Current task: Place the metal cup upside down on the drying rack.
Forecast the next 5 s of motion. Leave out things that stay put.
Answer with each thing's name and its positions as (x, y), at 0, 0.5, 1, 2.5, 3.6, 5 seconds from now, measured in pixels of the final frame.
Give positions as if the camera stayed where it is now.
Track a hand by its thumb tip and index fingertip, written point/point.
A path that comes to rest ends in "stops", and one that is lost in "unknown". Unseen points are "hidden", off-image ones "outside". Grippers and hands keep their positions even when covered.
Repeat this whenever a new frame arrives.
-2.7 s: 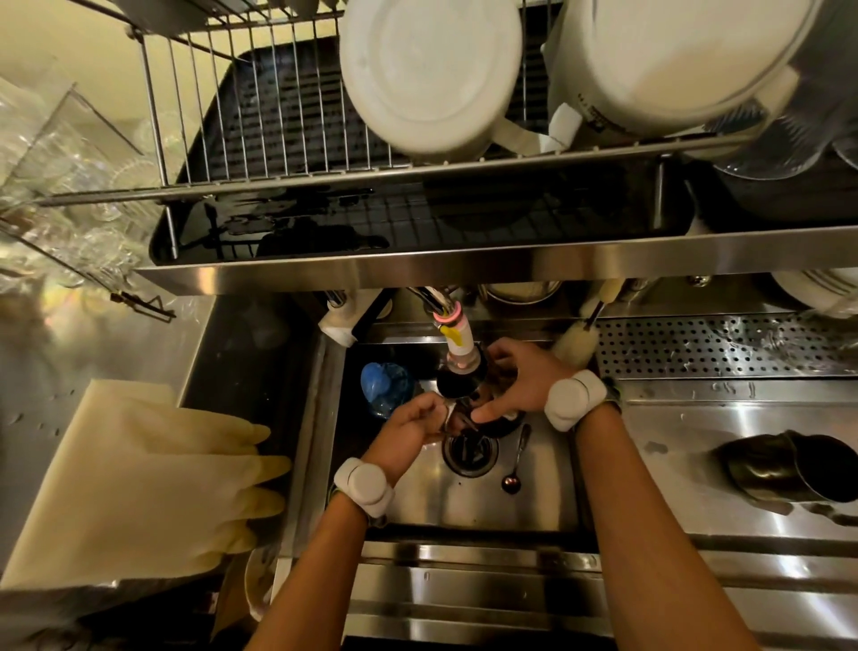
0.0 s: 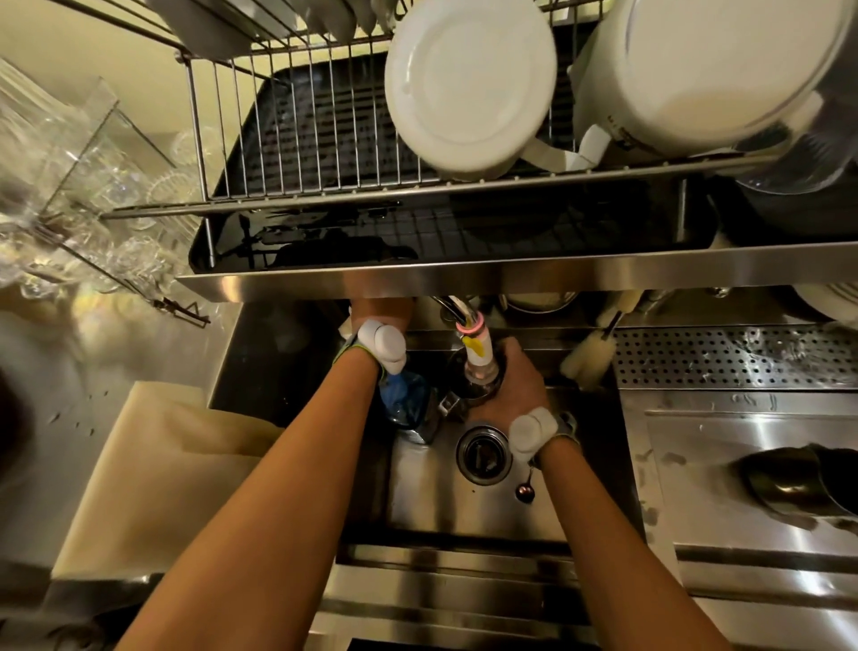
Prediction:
shiny steel cup with handle: (475, 376) (477, 375) (484, 383) (448, 442) (447, 454) (404, 440)
right hand: (458, 413)/(489, 356) (459, 408)/(490, 360) (469, 417)/(497, 367) (442, 444)/(440, 448) (474, 419)/(478, 429) (442, 420)/(446, 439)

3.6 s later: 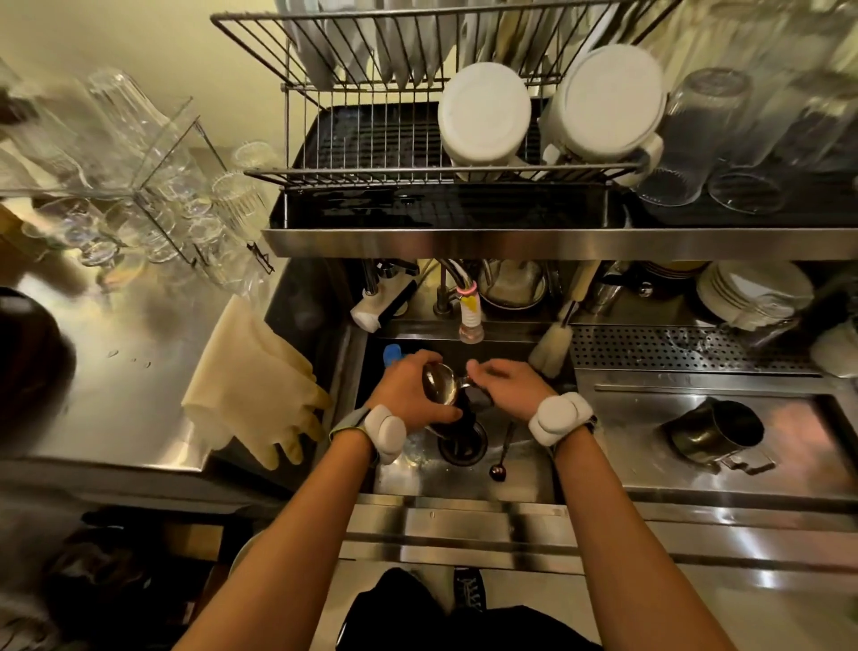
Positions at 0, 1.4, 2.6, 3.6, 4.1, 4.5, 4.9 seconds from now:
shiny steel cup with handle: (444, 391) (437, 348) (416, 378) (350, 133) (289, 21) (310, 97) (328, 135)
left hand: (459, 413)/(440, 355) (435, 394)/(423, 320) (423, 421)/(410, 346) (318, 163)/outside (243, 36)/outside (282, 124)/outside (303, 166)/(264, 54)
right hand: (466, 361)/(467, 376) (448, 341)/(449, 360) (430, 373)/(434, 386) (332, 49)/(334, 76) outside (262, 34)/(277, 26) (291, 96)/(305, 81)

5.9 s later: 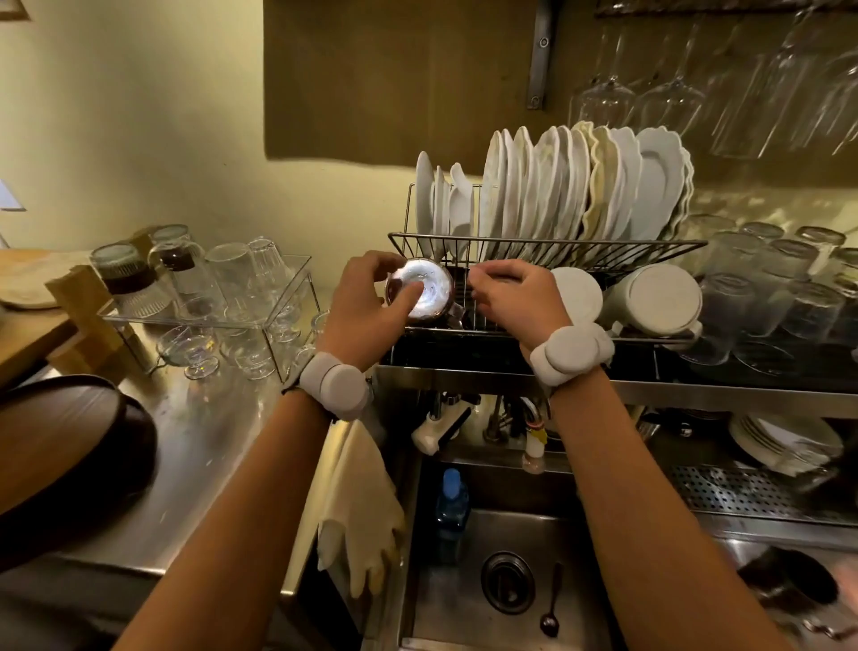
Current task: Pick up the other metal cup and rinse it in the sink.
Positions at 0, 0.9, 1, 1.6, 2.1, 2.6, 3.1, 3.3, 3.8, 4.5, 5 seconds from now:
dark steel cup with handle: (788, 581) (788, 581) (788, 581) (788, 581) (800, 579) (707, 541) (555, 524) (516, 520) (507, 502) (521, 500) (520, 492)
left hand: (418, 283)/(404, 262) (625, 468)/(624, 465) (649, 482)/(648, 477) (771, 551)/(760, 538) (776, 578)/(769, 548) (734, 574)/(716, 520) (574, 555)/(548, 497) (535, 549)/(511, 494) (525, 527)/(502, 476) (474, 402)/(463, 398) unknown
right hand: (468, 270)/(471, 272) (668, 463)/(668, 474) (708, 476)/(707, 488) (834, 559)/outside (837, 592)/(825, 608) (746, 541)/(740, 550) (586, 512)/(582, 516) (546, 513)/(547, 526) (531, 499)/(527, 518) (543, 488)/(549, 506) (544, 480)/(550, 499)

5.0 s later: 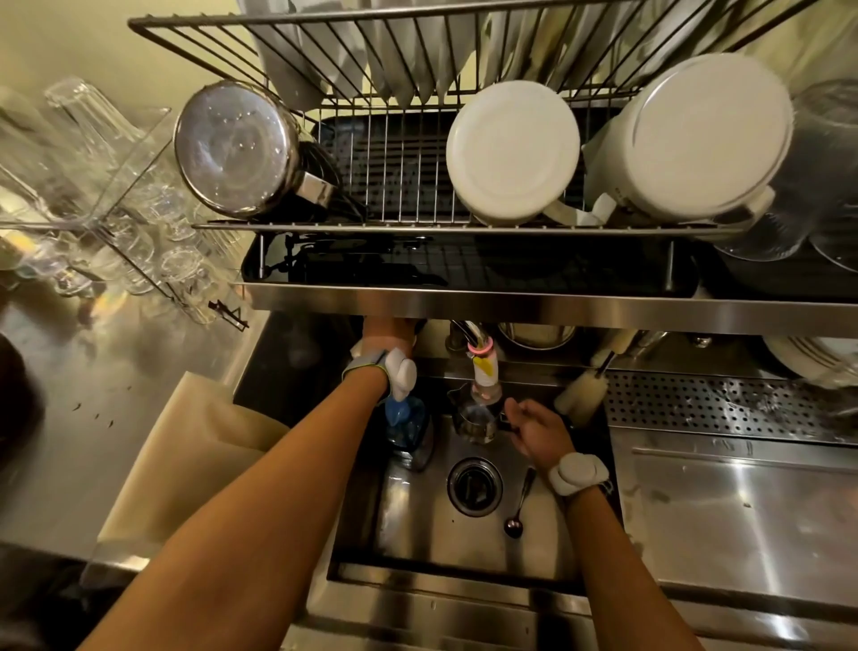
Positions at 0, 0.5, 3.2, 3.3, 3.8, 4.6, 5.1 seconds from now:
dark steel cup with handle: (476, 415) (476, 417) (491, 420) (491, 420) (482, 416) (485, 408) (486, 399)
right hand: (507, 400)/(511, 424) (506, 402)/(508, 426) (516, 405)/(521, 429) (515, 406)/(520, 430) (499, 411)/(497, 427) (480, 448)/(496, 389) (468, 428)/(494, 381)

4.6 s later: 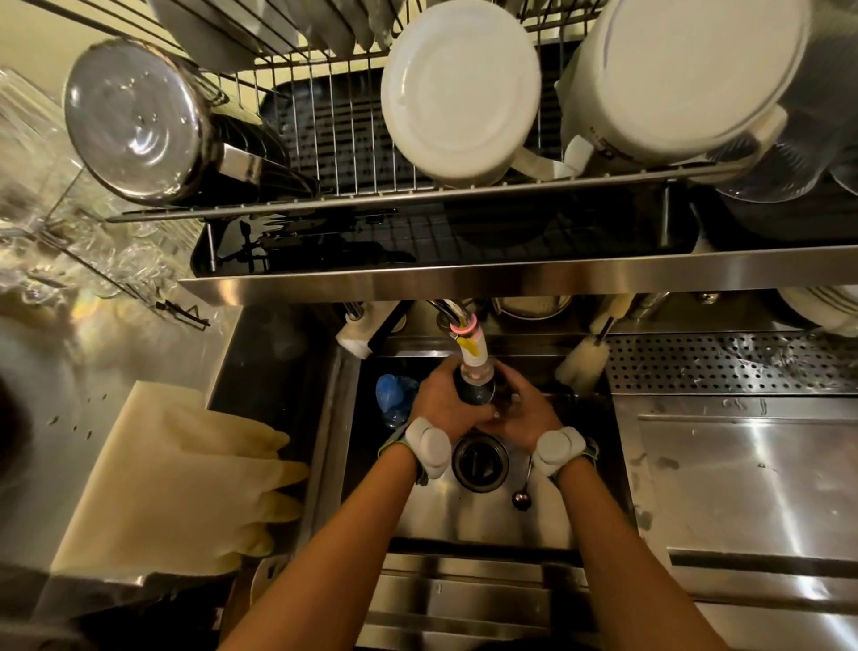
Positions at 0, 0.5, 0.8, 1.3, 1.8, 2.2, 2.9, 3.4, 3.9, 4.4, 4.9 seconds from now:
left hand: (492, 406)/(479, 367) (461, 406)/(452, 379) (460, 397)/(454, 370) (449, 373)/(461, 375) (439, 381)/(444, 405) (455, 400)/(458, 381) (437, 376)/(446, 361) (422, 373)/(432, 371) stops
right hand: (478, 427)/(492, 365) (463, 408)/(488, 356) (468, 404)/(493, 347) (443, 414)/(451, 383) (452, 417)/(472, 380) (465, 417)/(486, 353) (444, 400)/(474, 351) (451, 409)/(470, 359) (454, 415)/(476, 366) (456, 409)/(477, 366) (442, 424)/(461, 378)

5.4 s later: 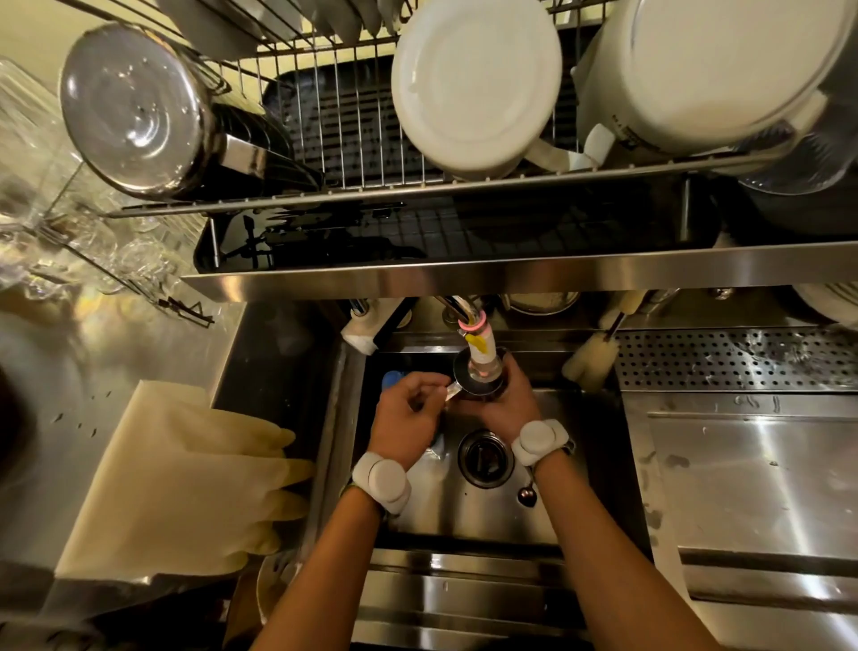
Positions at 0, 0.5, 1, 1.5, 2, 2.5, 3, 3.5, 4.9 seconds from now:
dark steel cup with handle: (479, 376) (482, 376) (463, 439) (452, 474) (441, 469) (470, 393) (472, 385) (467, 405) (482, 360)
left hand: (441, 390)/(448, 379) (430, 388)/(437, 377) (436, 421)/(441, 424) (444, 440)/(452, 427) (443, 426)/(447, 412) (439, 402)/(446, 403) (446, 397)/(452, 402) (446, 394)/(454, 401) (464, 395)/(471, 399)
right hand: (450, 409)/(475, 363) (460, 403)/(484, 358) (442, 450)/(445, 436) (439, 463)/(437, 468) (442, 442)/(430, 471) (447, 425)/(462, 395) (439, 420)/(453, 390) (449, 424)/(449, 403) (473, 377)/(487, 329)

